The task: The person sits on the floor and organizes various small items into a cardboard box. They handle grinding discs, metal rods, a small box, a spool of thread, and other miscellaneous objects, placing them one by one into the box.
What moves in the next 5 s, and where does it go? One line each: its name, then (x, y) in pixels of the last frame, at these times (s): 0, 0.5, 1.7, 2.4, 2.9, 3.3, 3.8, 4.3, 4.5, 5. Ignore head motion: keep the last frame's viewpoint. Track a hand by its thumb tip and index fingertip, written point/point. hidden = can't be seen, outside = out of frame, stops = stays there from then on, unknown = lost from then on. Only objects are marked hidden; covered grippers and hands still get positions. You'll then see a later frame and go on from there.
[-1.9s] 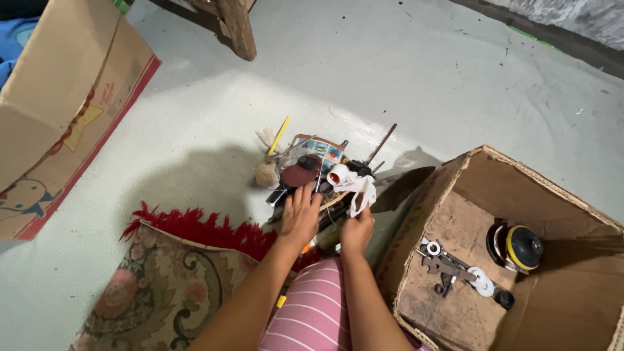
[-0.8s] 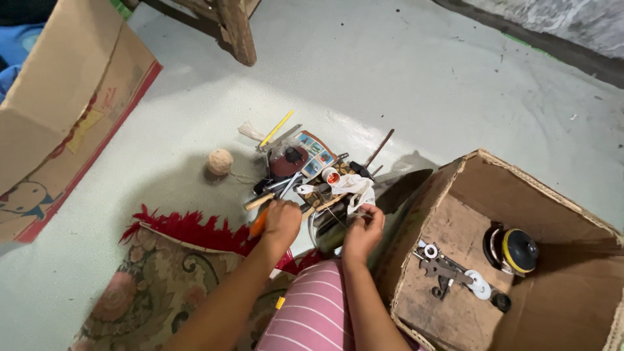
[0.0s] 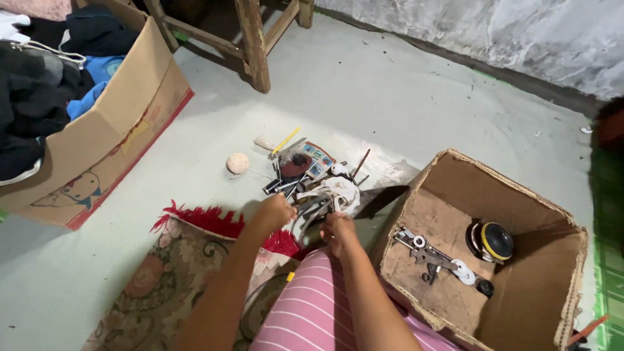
long metal bolt: (312, 207) (308, 195) (322, 196) (383, 169) (453, 213) (418, 211) (415, 211) (410, 214) (410, 210) hidden
left hand: (294, 211)/(289, 215) (287, 214)/(286, 214) (292, 200)/(295, 195) (366, 190)/(381, 194) (439, 185)/(444, 189) (399, 264)/(398, 241) (401, 275)/(404, 243) (401, 273)/(397, 249) (417, 256)/(401, 235) (392, 191)/(399, 180)
right hand: (331, 215)/(329, 213) (342, 199)/(351, 194) (350, 191)/(353, 193) (391, 171)/(383, 164) (453, 213)/(454, 211) (412, 218)/(414, 217) (409, 217)/(420, 212) (409, 219)/(416, 216) (417, 215)/(417, 216) (414, 159)/(412, 151)

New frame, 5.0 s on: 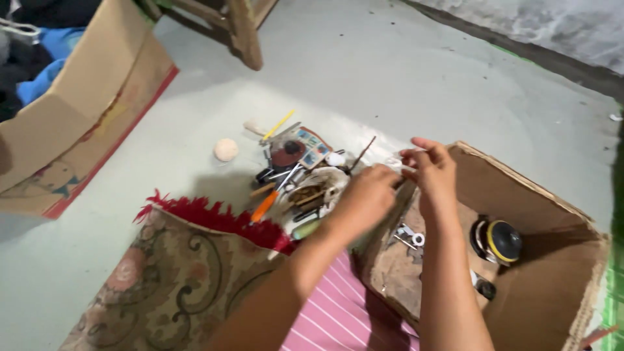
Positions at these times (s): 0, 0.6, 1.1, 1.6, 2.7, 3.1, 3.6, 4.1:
clear plastic tube: hidden hidden (309, 188) (312, 125) (348, 170) (398, 162) (469, 219) (523, 292)
trowel with green handle: (312, 226) (312, 226) (312, 226) (355, 198) (344, 186) stops
left hand: (388, 192)/(396, 179) (303, 200)/(305, 197) (304, 188)/(302, 190) (307, 143)/(316, 140) (308, 178)/(318, 165) (306, 183)/(311, 169) (362, 167)/(370, 164) (494, 239)/(500, 237)
right hand: (416, 154)/(415, 143) (333, 188)/(323, 184) (339, 189)/(332, 189) (328, 211)/(313, 194) (359, 140)/(366, 156) (438, 96)/(435, 111) (530, 223)/(546, 200) (586, 313)/(580, 285)

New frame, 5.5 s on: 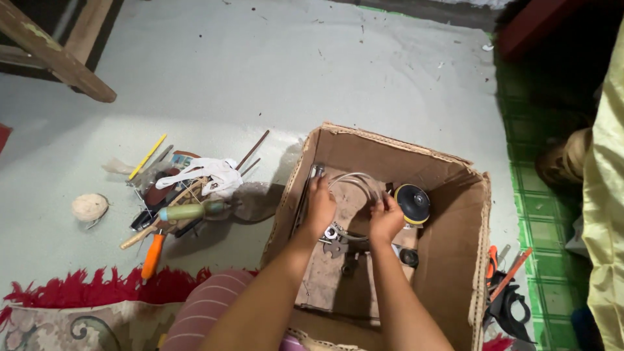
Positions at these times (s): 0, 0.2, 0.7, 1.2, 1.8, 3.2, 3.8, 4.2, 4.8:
trowel with green handle: (229, 205) (229, 205) (229, 205) (229, 205) (229, 205) (258, 170) (373, 267) (355, 288) (349, 291)
left hand: (326, 195)/(326, 174) (332, 205)/(332, 178) (333, 213)/(333, 190) (289, 175)/(288, 147) (191, 210)/(188, 210) (197, 206)/(183, 187) (320, 250)/(314, 242) (309, 267)/(307, 254) (307, 277)/(306, 268)
right hand: (380, 202)/(383, 194) (378, 191)/(378, 189) (371, 209)/(369, 190) (298, 160)/(292, 146) (230, 206)/(223, 201) (277, 157)/(307, 118) (444, 299)/(441, 292) (407, 321)/(402, 301) (404, 292)/(403, 292)

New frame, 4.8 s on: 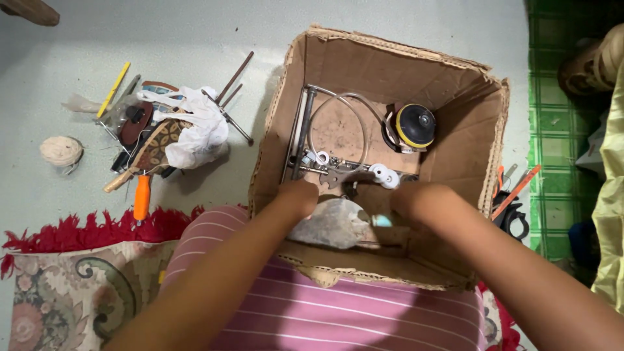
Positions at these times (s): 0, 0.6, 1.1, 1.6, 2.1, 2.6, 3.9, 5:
trowel with green handle: (351, 222) (369, 198) (408, 188) (416, 183) (409, 181) (410, 178) (418, 174) (418, 174)
white plastic bag: (197, 130) (197, 130) (197, 130) (197, 130) (197, 130) (197, 130) (190, 104) (398, 116)
left hand: (307, 211)/(305, 203) (323, 197)/(321, 203) (384, 224)/(379, 228) (379, 215)/(376, 220) (385, 211)/(374, 207) (377, 203)/(373, 200) (170, 133)/(176, 128) (356, 140)/(336, 92)
right hand: (409, 221)/(409, 221) (426, 184)/(410, 184) (429, 148)/(424, 147) (426, 122)/(427, 110) (422, 119)/(429, 105) (419, 122)/(448, 99) (215, 116)/(222, 99) (421, 117)/(413, 108)

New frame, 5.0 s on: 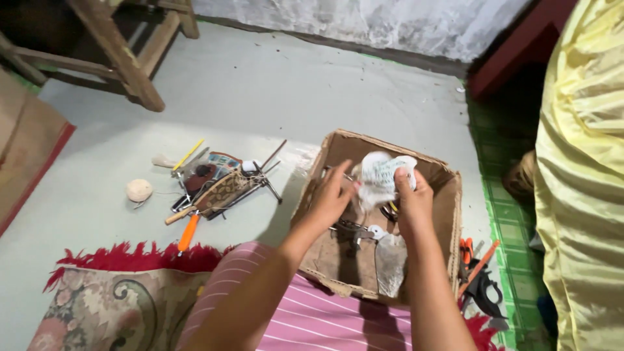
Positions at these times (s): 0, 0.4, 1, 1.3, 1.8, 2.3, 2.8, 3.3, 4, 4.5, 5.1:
trowel with green handle: (392, 253) (392, 253) (392, 253) (392, 253) (392, 253) (392, 253) (405, 222) (407, 223) (387, 224) stops
white plastic bag: (384, 177) (371, 193) (373, 207) (378, 214) (372, 216) (388, 217) hidden hidden (404, 226) stops
brown patterned pouch: (221, 191) (221, 191) (221, 191) (221, 191) (221, 191) (221, 191) (221, 191) (221, 191) (217, 186) (209, 197) (226, 174)
left hand: (360, 182)/(350, 156) (349, 177)/(375, 179) (362, 197)/(372, 197) (369, 189)/(365, 190) (372, 203)/(374, 204) (389, 205)/(383, 199) (402, 218)/(398, 217) (400, 215)/(398, 230) (199, 185)/(194, 178) (197, 201)/(194, 196) (202, 179)/(184, 169)
right hand: (396, 172)/(392, 169) (371, 222)/(372, 210) (384, 207)/(407, 191) (391, 208)/(388, 207) (373, 214)/(375, 210) (397, 218)/(397, 199) (407, 219)/(421, 217) (412, 218)/(414, 216) (222, 173)/(219, 167) (215, 191)/(210, 186) (228, 159)/(225, 154)

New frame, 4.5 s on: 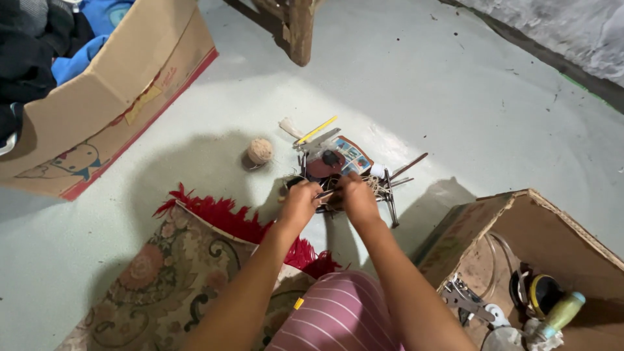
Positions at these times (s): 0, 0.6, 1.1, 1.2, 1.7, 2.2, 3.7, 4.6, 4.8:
brown patterned pouch: (330, 195) (372, 192) (406, 195) (395, 201) (532, 226) (476, 261) (481, 263) stops
colorful picture card: (351, 156) (351, 156) (351, 156) (351, 156) (351, 156) (351, 156) (351, 156) (394, 141) (450, 156)
left hand: (320, 199)/(320, 192) (343, 185)/(329, 167) (321, 185)/(331, 184) (316, 186)/(302, 182) (503, 238)/(499, 223) (457, 270)/(458, 252) (388, 189)/(387, 184) (372, 169)/(356, 157) (445, 170)/(446, 165)
right hand: (342, 196)/(339, 187) (390, 184)/(389, 176) (412, 196)/(400, 182) (423, 198)/(409, 184) (583, 228)/(571, 227) (480, 278)/(481, 278) (401, 176)/(394, 173) (403, 183)/(403, 165) (474, 219)/(467, 202)

